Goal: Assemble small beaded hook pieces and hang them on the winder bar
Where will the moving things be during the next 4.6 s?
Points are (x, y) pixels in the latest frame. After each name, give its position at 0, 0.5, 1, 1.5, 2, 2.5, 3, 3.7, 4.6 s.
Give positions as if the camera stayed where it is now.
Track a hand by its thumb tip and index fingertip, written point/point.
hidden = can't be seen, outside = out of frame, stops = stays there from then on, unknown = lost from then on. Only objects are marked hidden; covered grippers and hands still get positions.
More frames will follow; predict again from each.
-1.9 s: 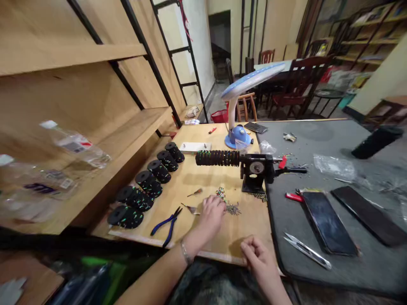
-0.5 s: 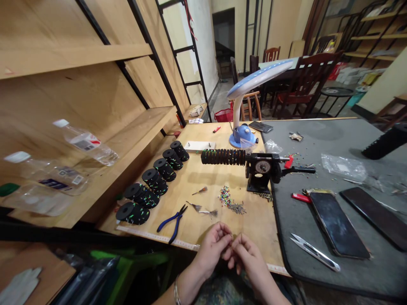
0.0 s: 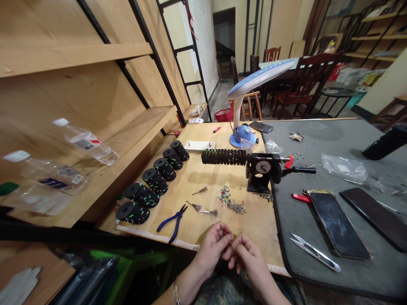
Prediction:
wire bundle with white stem: (211, 213) (211, 213) (211, 213) (211, 213) (211, 213) (211, 213) (211, 213) (213, 214) (224, 250)
small beaded hook piece: (232, 240) (232, 240) (230, 237) (228, 234) (227, 239) (226, 245) (225, 252) hidden hidden
left hand: (234, 233)/(229, 235) (232, 234)/(229, 233) (229, 240)/(231, 231) (226, 225)/(225, 233) (203, 217)/(201, 221) (219, 232)/(218, 245) (220, 246)/(222, 256) (208, 212)/(215, 214) (233, 243)/(227, 246)
right hand: (230, 238)/(233, 248) (231, 236)/(234, 247) (232, 236)/(234, 244) (227, 239)/(231, 247) (243, 234)/(240, 237) (258, 232)/(254, 233) (225, 252)/(228, 263) (238, 238)/(239, 249) (236, 241)/(237, 250)

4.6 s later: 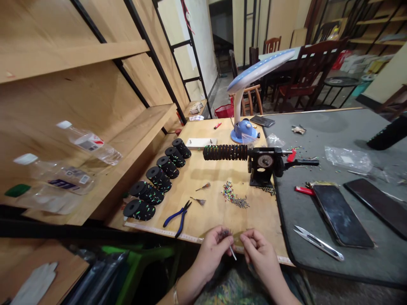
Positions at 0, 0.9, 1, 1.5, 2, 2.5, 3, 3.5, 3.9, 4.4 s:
wire bundle with white stem: (229, 242) (233, 246) (233, 246) (233, 247) (235, 248) (236, 246) (238, 246) (236, 243) (233, 240) (236, 246)
left hand: (237, 236)/(231, 239) (240, 240)/(234, 242) (240, 238)/(234, 241) (241, 240)/(235, 242) (243, 243)/(236, 243) (242, 238)/(236, 241) stops

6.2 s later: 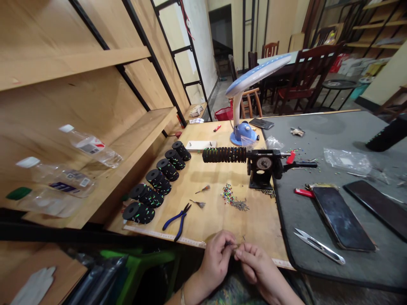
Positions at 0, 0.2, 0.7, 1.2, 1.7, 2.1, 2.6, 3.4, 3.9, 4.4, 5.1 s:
wire bundle with white stem: hidden hidden hidden hidden hidden (228, 246) (223, 240) (221, 260) (215, 256) (223, 257) (228, 248)
left hand: (231, 243)/(235, 248) (232, 244)/(236, 250) (232, 245)/(238, 250) (232, 244)/(238, 249) (232, 242)/(236, 247) (234, 239)/(234, 243) (229, 231)/(226, 235) (230, 253)/(227, 255) (223, 247)/(220, 249) (236, 252)/(231, 252) (240, 247)/(237, 247)
right hand: (237, 247)/(238, 260) (238, 245)/(239, 257) (238, 243)/(241, 251) (240, 238)/(241, 248) (240, 239)/(237, 243) (239, 242)/(238, 245) (234, 250)/(236, 255) (244, 247)/(243, 248) (260, 237)/(239, 235) unknown

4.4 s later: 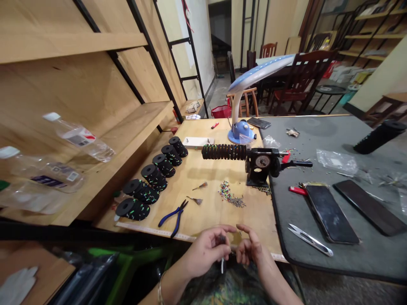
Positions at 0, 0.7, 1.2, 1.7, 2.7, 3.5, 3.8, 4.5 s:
wire bundle with white stem: (223, 252) (227, 243) (222, 233) (222, 236) (218, 234) hidden hidden hidden
left hand: (235, 247)/(230, 247) (238, 242)/(235, 242) (232, 227)/(228, 231) (231, 227)/(227, 231) (227, 231)/(229, 235) (228, 235)/(231, 238) (228, 236)/(233, 240) (229, 238)/(235, 242)

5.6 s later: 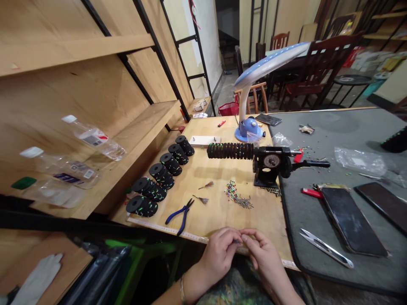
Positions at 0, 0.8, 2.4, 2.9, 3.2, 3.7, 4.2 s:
wire bundle with white stem: hidden (230, 243) hidden (228, 236) (225, 232) (214, 216) (222, 233)

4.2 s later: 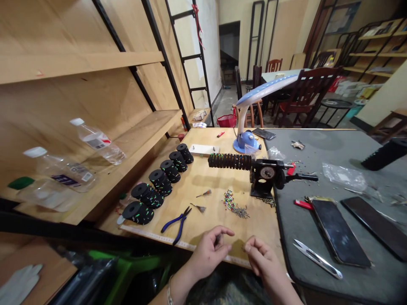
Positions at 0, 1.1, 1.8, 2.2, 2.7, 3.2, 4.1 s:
wire bundle with white stem: (219, 241) (223, 246) (224, 242) (224, 240) (220, 219) stops
brown wire bundle with thin stem: (205, 193) (205, 193) (205, 193) (205, 193) (205, 193) (208, 191) (232, 247)
left hand: (231, 247)/(234, 238) (239, 249)/(240, 251) (236, 242)/(237, 246) (236, 239)/(236, 244) (225, 223)/(222, 208) (203, 192)/(209, 189) (240, 250)/(232, 253)
right hand: (243, 241)/(247, 252) (243, 250)/(245, 258) (245, 241)/(238, 229) (238, 243)/(241, 252) (247, 238)/(248, 250) (246, 238)/(248, 252) (237, 246)/(238, 256)

